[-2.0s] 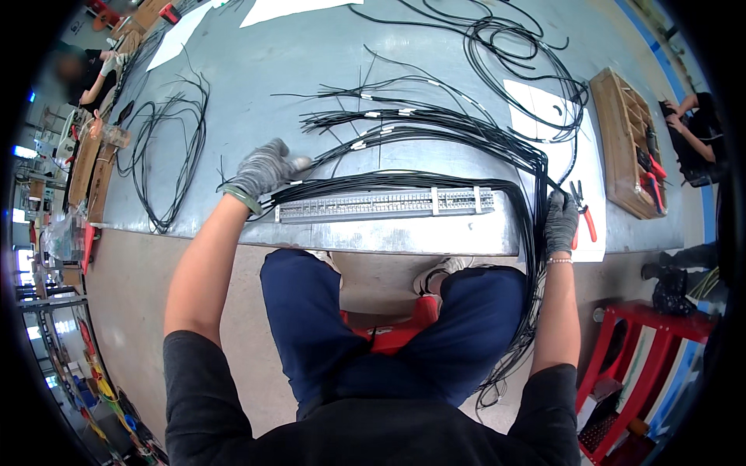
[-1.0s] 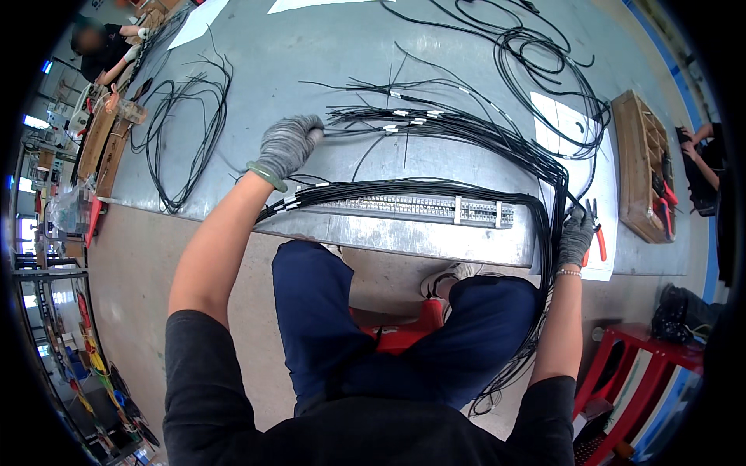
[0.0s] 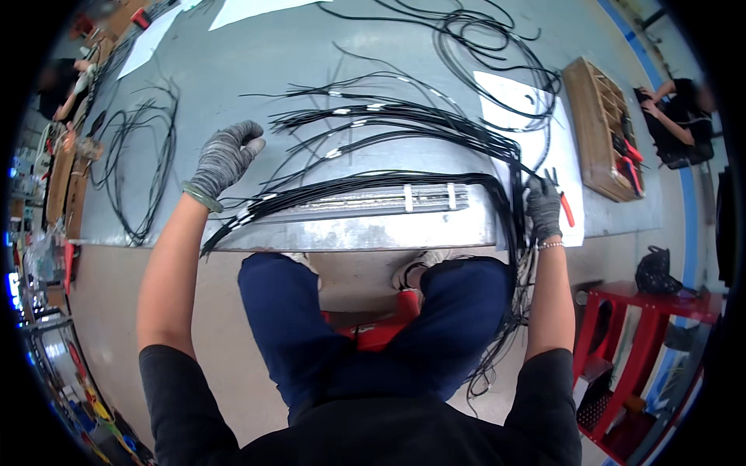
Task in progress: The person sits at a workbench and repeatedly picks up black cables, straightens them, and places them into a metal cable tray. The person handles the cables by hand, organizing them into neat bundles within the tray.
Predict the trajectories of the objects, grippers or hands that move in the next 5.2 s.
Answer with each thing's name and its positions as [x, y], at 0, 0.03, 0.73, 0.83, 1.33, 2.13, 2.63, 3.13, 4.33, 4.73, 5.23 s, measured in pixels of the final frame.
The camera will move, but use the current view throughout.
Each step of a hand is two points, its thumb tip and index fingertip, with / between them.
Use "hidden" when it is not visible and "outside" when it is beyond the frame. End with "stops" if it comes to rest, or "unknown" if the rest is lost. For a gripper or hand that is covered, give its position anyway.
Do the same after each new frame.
black cable bundle with white labels: [455, 139] [454, 140] [482, 144] [495, 144] [608, 150] [665, 305] [673, 328] [455, 256] [430, 235] [425, 259] [413, 270]
left hand: [262, 145]/[257, 135] [272, 142]/[267, 131] [350, 161]/[351, 146] [353, 161]/[354, 145] [359, 148]/[358, 137] [686, 194]/[688, 221] unknown
right hand: [532, 177]/[530, 184] [529, 177]/[526, 184] [555, 178]/[540, 187] [565, 173]/[548, 184] [647, 200]/[633, 197] [624, 391]/[637, 364] [545, 426]/[558, 403] [554, 361]/[541, 351] [573, 336]/[555, 325] [565, 369]/[552, 346] [572, 348]/[559, 335]

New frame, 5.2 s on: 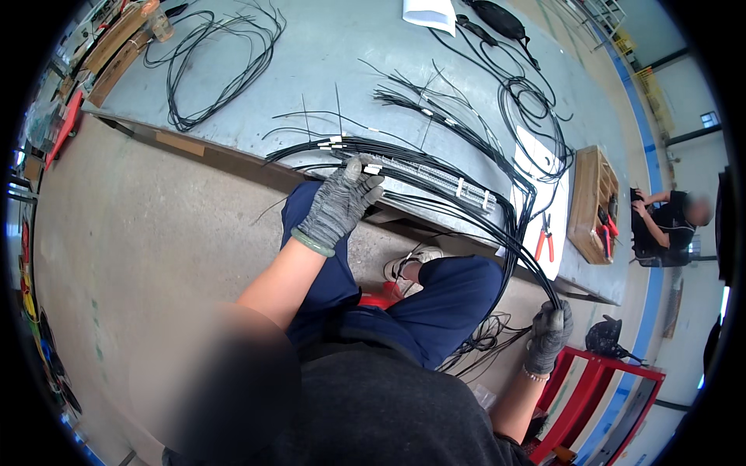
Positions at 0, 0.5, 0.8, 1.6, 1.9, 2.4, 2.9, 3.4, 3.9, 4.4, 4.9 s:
black cable bundle with white labels: [478, 218] [484, 215] [485, 220] [529, 240] [528, 274] [524, 235] [501, 222] [502, 221] [486, 223] [497, 222] [479, 258]
thin bunch of black cables: hidden hidden [424, 199] [388, 324] stops
left hand: [352, 161]/[364, 160] [330, 141]/[344, 143] [313, 172]/[329, 168] [393, 245]/[400, 188] [495, 262]/[512, 229] [426, 224]/[421, 233] [424, 257]/[437, 243] [433, 257]/[443, 246] [389, 181]/[386, 186] [398, 174]/[398, 173] [352, 127]/[348, 127]
right hand: [560, 309]/[547, 307] [560, 294]/[544, 290] [573, 297]/[546, 290] [583, 316]/[558, 310] [593, 363]/[564, 349] [609, 311]/[594, 312] [588, 292]/[575, 296] [584, 290]/[570, 292] [558, 291]/[544, 280] [539, 279]/[534, 270] [538, 324]/[513, 335]

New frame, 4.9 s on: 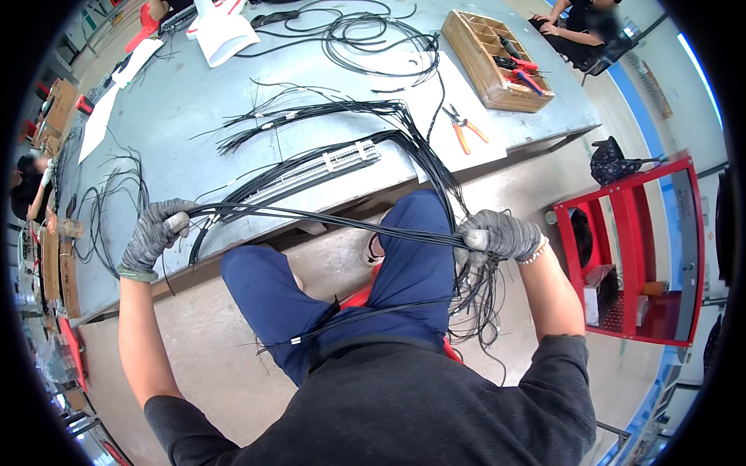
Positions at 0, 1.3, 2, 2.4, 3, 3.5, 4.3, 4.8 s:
black cable bundle with white labels: [350, 223] [358, 232] [363, 139] [351, 136] [355, 133] [353, 180] [373, 149] [376, 140]
left hand: [189, 213]/[195, 210] [230, 249]/[236, 235] [299, 167]/[304, 162] [300, 158]/[306, 158] [303, 155]/[306, 154] [311, 203]/[310, 200] [359, 204]/[354, 150] [354, 196]/[359, 140]
right hand: [469, 235]/[462, 259] [466, 232]/[471, 238] [424, 146]/[423, 146] [404, 135]/[406, 135] [402, 132]/[406, 133] [397, 178]/[396, 178] [377, 155]/[377, 141] [388, 131]/[394, 122]

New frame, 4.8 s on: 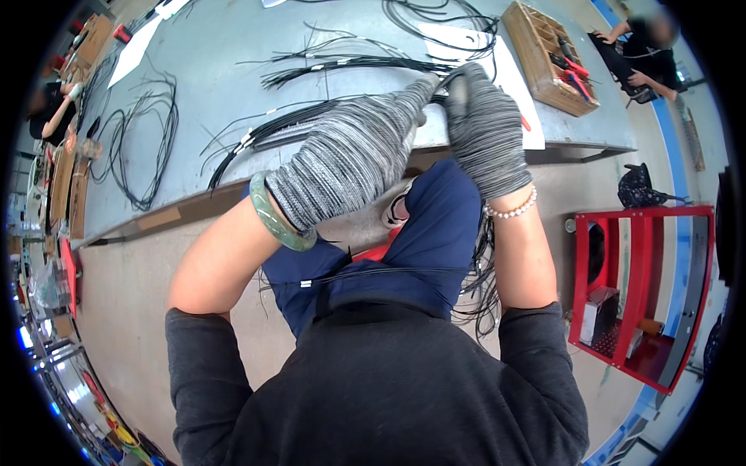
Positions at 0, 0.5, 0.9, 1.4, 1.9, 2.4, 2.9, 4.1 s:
black cable bundle with white labels: [443, 84] [438, 224] [524, 292] [489, 309] [462, 276] [477, 233] [494, 237] [486, 209]
thin bunch of black cables: [379, 270] [374, 270] [371, 270] [358, 148] [379, 131] [389, 131] [384, 144] [375, 123]
left hand: [414, 127]/[428, 78] [295, 253]/[320, 235] [309, 283]/[306, 272] [284, 167]/[298, 163] [285, 147]/[296, 143] [259, 144]/[274, 138] [211, 133]/[217, 132] [268, 123]/[274, 119]
right hand: [455, 79]/[460, 75] [499, 154]/[489, 125] [581, 208]/[586, 179] [550, 258]/[539, 233] [500, 232]/[488, 222] [488, 176]/[492, 164] [483, 205]/[481, 196] [499, 156]/[486, 150]

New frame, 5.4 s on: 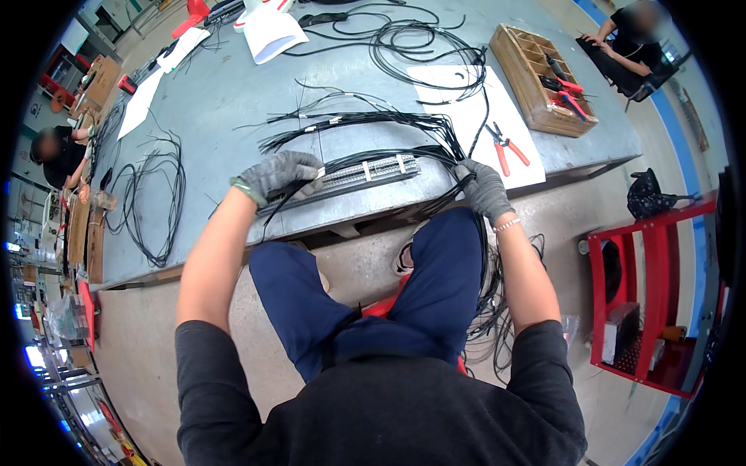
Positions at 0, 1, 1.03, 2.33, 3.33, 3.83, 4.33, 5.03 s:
black cable bundle with white labels: [408, 153] [410, 246] [411, 248] [417, 223] [404, 225] [393, 145] [426, 151] [436, 148]
left hand: [320, 171]/[323, 177] [396, 257]/[397, 216] [397, 257]/[397, 215] [399, 248]/[404, 213] [291, 270]/[303, 243] [328, 154]/[336, 145] [414, 153]/[407, 151] [423, 146]/[413, 149]
right hand: [459, 169]/[459, 171] [409, 223]/[413, 215] [408, 222]/[413, 214] [416, 230]/[422, 216] [462, 202]/[461, 194] [433, 143]/[433, 154] [435, 153]/[441, 160] [485, 250]/[491, 251]

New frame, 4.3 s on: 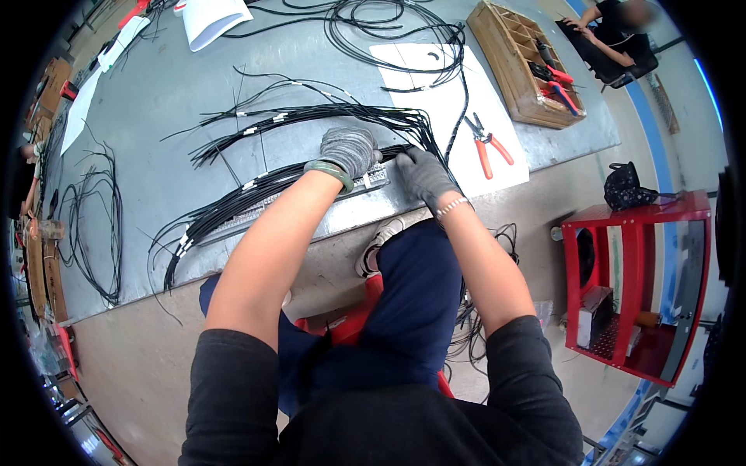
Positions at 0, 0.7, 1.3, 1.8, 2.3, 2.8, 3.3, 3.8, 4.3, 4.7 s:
left hand: [376, 155]/[367, 152] [386, 146]/[374, 148] [423, 194]/[440, 181] [423, 203]/[432, 191] [428, 204]/[433, 187] [431, 198]/[432, 185] [430, 191]/[428, 184] [427, 195]/[426, 186] stops
right hand: [401, 154]/[407, 160] [462, 266]/[467, 264] [434, 218]/[442, 211] [441, 212]/[437, 218] [443, 207]/[449, 205] [442, 203]/[448, 201] [453, 205]/[453, 200] [446, 208]/[448, 210] [436, 199]/[441, 209] [437, 200]/[445, 207]

